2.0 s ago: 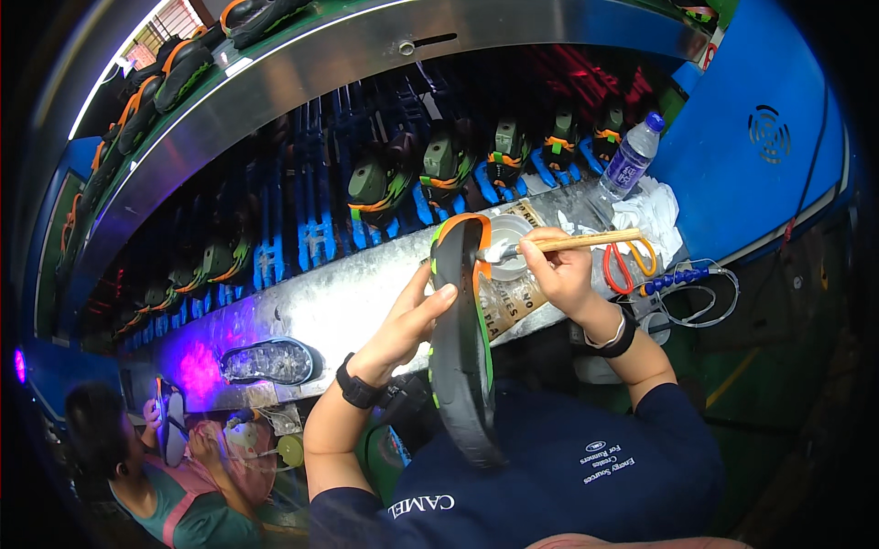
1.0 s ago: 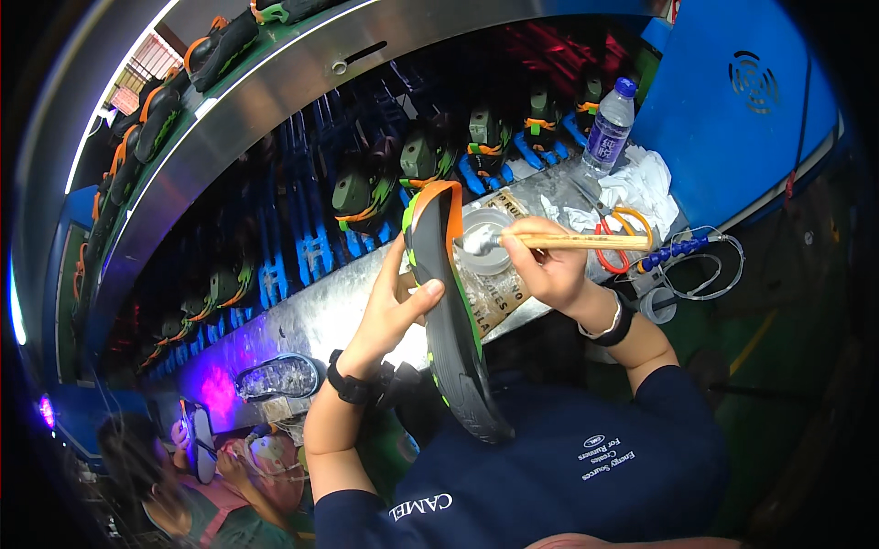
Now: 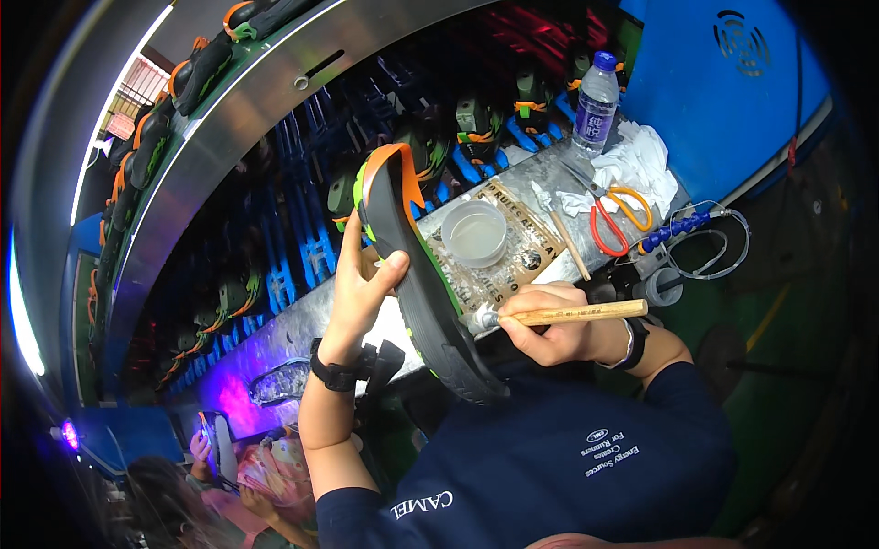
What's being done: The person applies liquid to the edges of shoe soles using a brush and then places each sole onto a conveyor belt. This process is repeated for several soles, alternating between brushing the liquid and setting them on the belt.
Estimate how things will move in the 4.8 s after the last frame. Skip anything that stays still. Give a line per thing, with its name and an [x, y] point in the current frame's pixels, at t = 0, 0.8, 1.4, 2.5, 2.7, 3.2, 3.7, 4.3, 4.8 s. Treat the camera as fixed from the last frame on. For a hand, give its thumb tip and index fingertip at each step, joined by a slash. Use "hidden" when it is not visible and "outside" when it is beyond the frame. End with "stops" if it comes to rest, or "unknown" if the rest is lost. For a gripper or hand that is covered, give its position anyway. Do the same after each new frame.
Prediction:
wooden-handled brush: [566, 314] [686, 259] [689, 240] [703, 264] [706, 283] [662, 292] [526, 262] [557, 219] [603, 203]
black sole with orange and green trim: [423, 281] outside outside outside stops
black sole with orange and green trim: hidden outside hidden outside outside [299, 256] [301, 280] [349, 188] [367, 121]
left hand: [404, 255]/[371, 201] outside outside outside outside [350, 322]/[338, 251] [375, 341]/[354, 293] [421, 281]/[390, 212] [430, 236]/[405, 154]
right hand: [507, 320]/[509, 312] [653, 249]/[648, 247] [662, 231]/[657, 228] [677, 256]/[673, 251] [678, 274]/[673, 269] [631, 286]/[623, 275] [469, 290]/[468, 286] [507, 244]/[500, 234] [536, 226]/[538, 227]

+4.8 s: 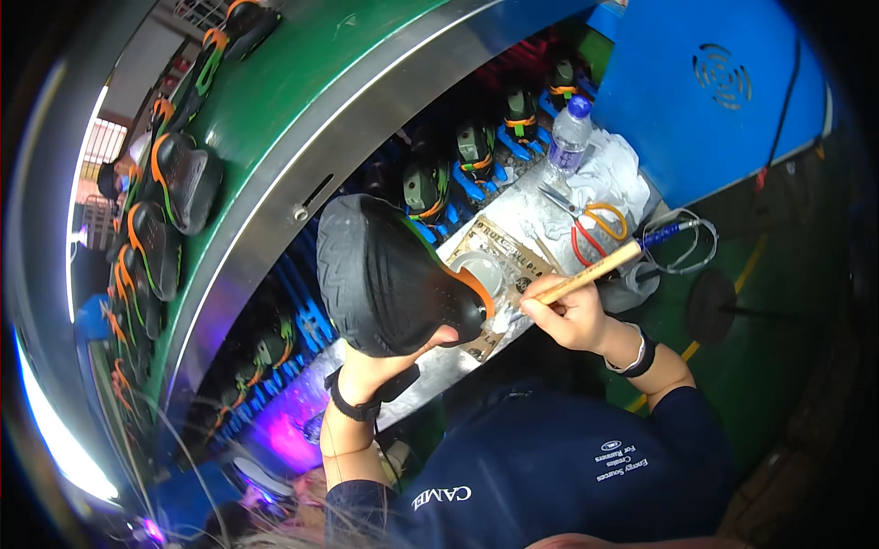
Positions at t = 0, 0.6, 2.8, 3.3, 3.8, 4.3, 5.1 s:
wooden-handled brush: [577, 280] [609, 300] [763, 314] [725, 221] [693, 227] [594, 225] [515, 232]
black sole with orange and green trim: [396, 277] [431, 338] outside outside stops
black sole with orange and green trim: hidden hidden [150, 234] [150, 234] [132, 189] [159, 218] [372, 344]
left hand: [454, 337]/[422, 277] [497, 370]/[435, 317] outside [303, 93]/[216, 106] [125, 202]/[97, 243] [180, 196]/[157, 193] [350, 366]/[365, 336]
right hand: [526, 305]/[528, 304] [565, 325]/[566, 320] [752, 294]/[749, 288] [687, 211]/[681, 204] [659, 228]/[651, 218] [564, 249]/[558, 244] [494, 251]/[489, 246]

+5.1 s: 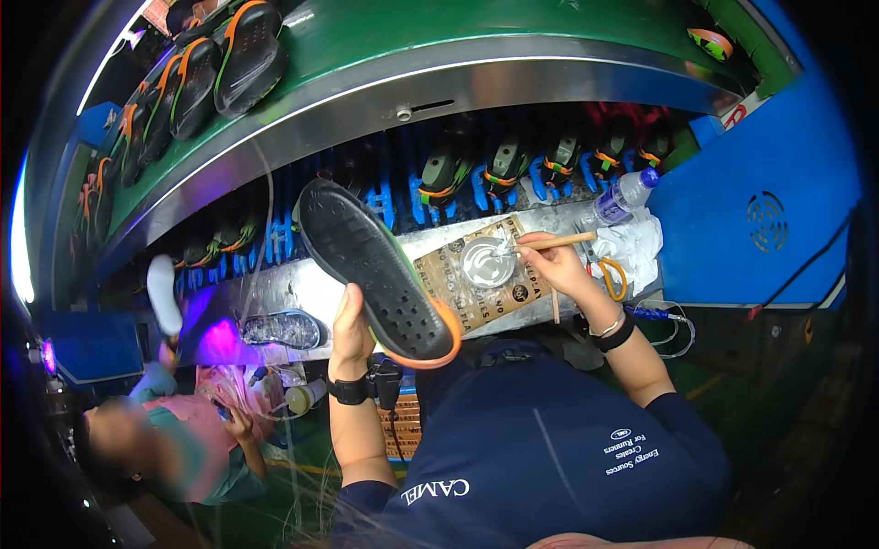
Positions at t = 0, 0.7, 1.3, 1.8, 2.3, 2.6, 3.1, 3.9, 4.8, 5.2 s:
wooden-handled brush: [549, 243] [594, 263] [599, 271] [594, 265] [589, 266] [609, 246] [682, 236] [692, 344] [679, 330] [527, 243]
black sole with orange and green trim: [378, 274] [449, 206] [465, 218] [466, 194] [479, 210] [498, 228] [527, 224] hidden outside hidden
black sole with orange and green trim: hidden hidden hidden hidden hidden hidden hidden hidden outside [349, 312]
left hand: [350, 284]/[375, 263] [475, 294]/[442, 207] [464, 284]/[425, 209] [479, 267]/[451, 203] [485, 257]/[464, 204] [497, 278]/[480, 218] [494, 235]/[478, 191] outside outside [306, 265]/[372, 247]
right hand: [524, 249]/[521, 243] [535, 271]/[539, 263] [543, 283]/[545, 280] [547, 266]/[552, 262] [539, 259]/[544, 260] [552, 227]/[559, 224] [647, 208]/[653, 204] [678, 313]/[680, 312] [642, 300]/[643, 299] [505, 253]/[508, 251]

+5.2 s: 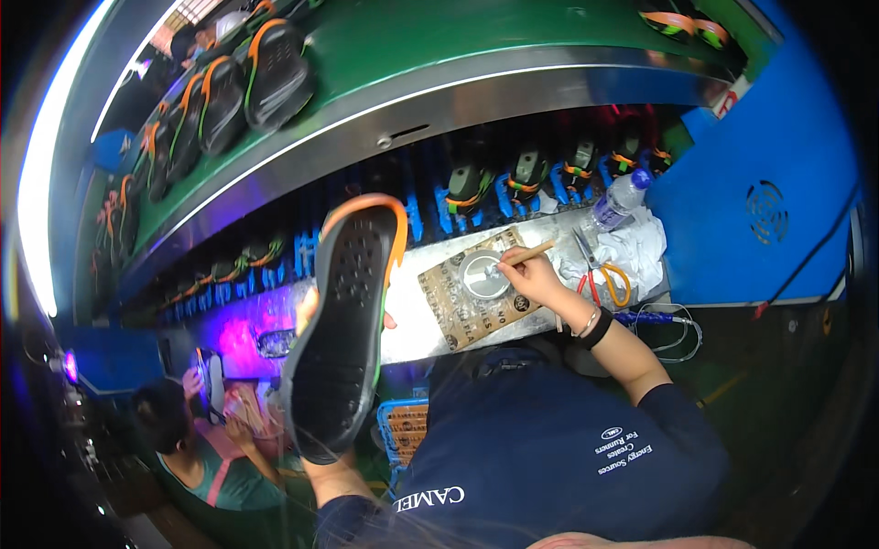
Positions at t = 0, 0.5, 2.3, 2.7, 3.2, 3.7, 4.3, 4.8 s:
wooden-handled brush: [522, 257] [524, 260] [566, 257] [555, 280] [569, 326] [588, 256] [690, 264] [708, 322]
black sole with orange and green trim: [343, 327] [388, 342] [447, 341] [457, 326] [450, 295] [456, 308] [477, 127] outside
left hand: [303, 286]/[364, 268] [368, 310]/[394, 307] [436, 290]/[451, 267] [444, 281]/[438, 250] [439, 260]/[415, 217] [448, 270]/[436, 220] [478, 125]/[399, 57] [500, 14]/[436, 7]
right hand: [501, 267]/[505, 265] [505, 267]/[506, 260] [514, 264]/[516, 262] [507, 284]/[509, 282] [514, 327]/[519, 326] [543, 255]/[543, 255] [677, 249]/[671, 242] [695, 304]/[691, 301]

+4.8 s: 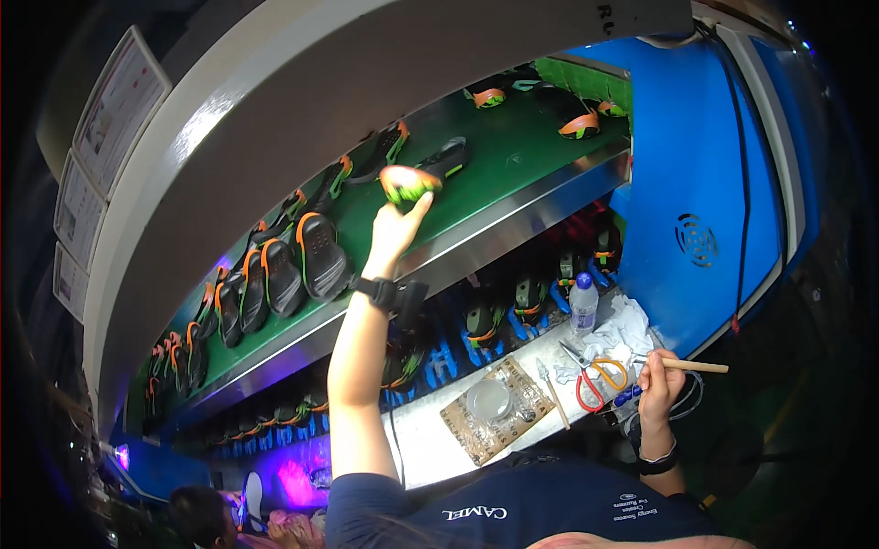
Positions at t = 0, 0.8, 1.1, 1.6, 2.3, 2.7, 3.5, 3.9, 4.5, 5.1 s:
wooden-handled brush: [676, 364] [673, 370] [667, 357] [663, 351] [548, 351] [509, 374] [511, 372] [491, 374] [498, 369] [505, 361]
black sole with orange and green trim: hidden hidden hidden [403, 204] [379, 404] [402, 471] [420, 447] [429, 455] [431, 448] [436, 439]
left hand: [432, 203]/[399, 203] [375, 198]/[346, 189] [365, 178]/[345, 176] [425, 184]/[385, 180] [353, 385]/[399, 370] [387, 450]/[414, 442] [405, 419]/[426, 419] [417, 419]/[440, 424] [414, 411]/[438, 409] [421, 401]/[434, 388]
right hand: [657, 355]/[652, 355] [653, 357]/[649, 360] [643, 348]/[641, 350] [640, 345]/[637, 347] [525, 366]/[526, 365] [499, 387]/[506, 384] [484, 386]/[485, 381] [467, 385]/[465, 380] [472, 382]/[472, 379] [478, 375]/[480, 372]

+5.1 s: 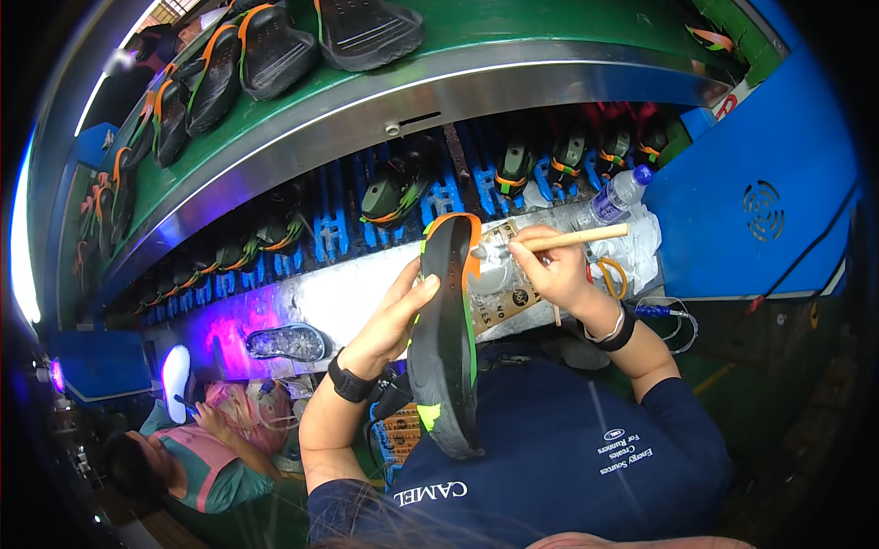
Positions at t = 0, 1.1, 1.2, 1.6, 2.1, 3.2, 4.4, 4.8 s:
wooden-handled brush: [556, 240] [567, 249] [565, 247] [573, 281] [584, 340] [709, 326] [694, 289] [712, 311]
black sole with orange and green trim: [445, 334] [449, 330] [450, 331] [453, 327] [454, 322] outside hidden hidden
black sole with orange and green trim: [368, 30] [368, 30] [368, 30] [368, 30] [368, 30] [368, 30] outside outside
left hand: [437, 277]/[441, 253] [449, 269]/[453, 245] [451, 266]/[457, 244] [453, 265]/[447, 233] [459, 260]/[452, 229] [535, 7]/outside [438, 35]/[362, 12] outside
right hand: [515, 249]/[517, 246] [521, 262]/[519, 249] [520, 260]/[519, 248] [523, 299]/[517, 287] [529, 362]/[523, 357] [689, 317]/[689, 311] [671, 282]/[670, 271] [695, 301]/[693, 294]

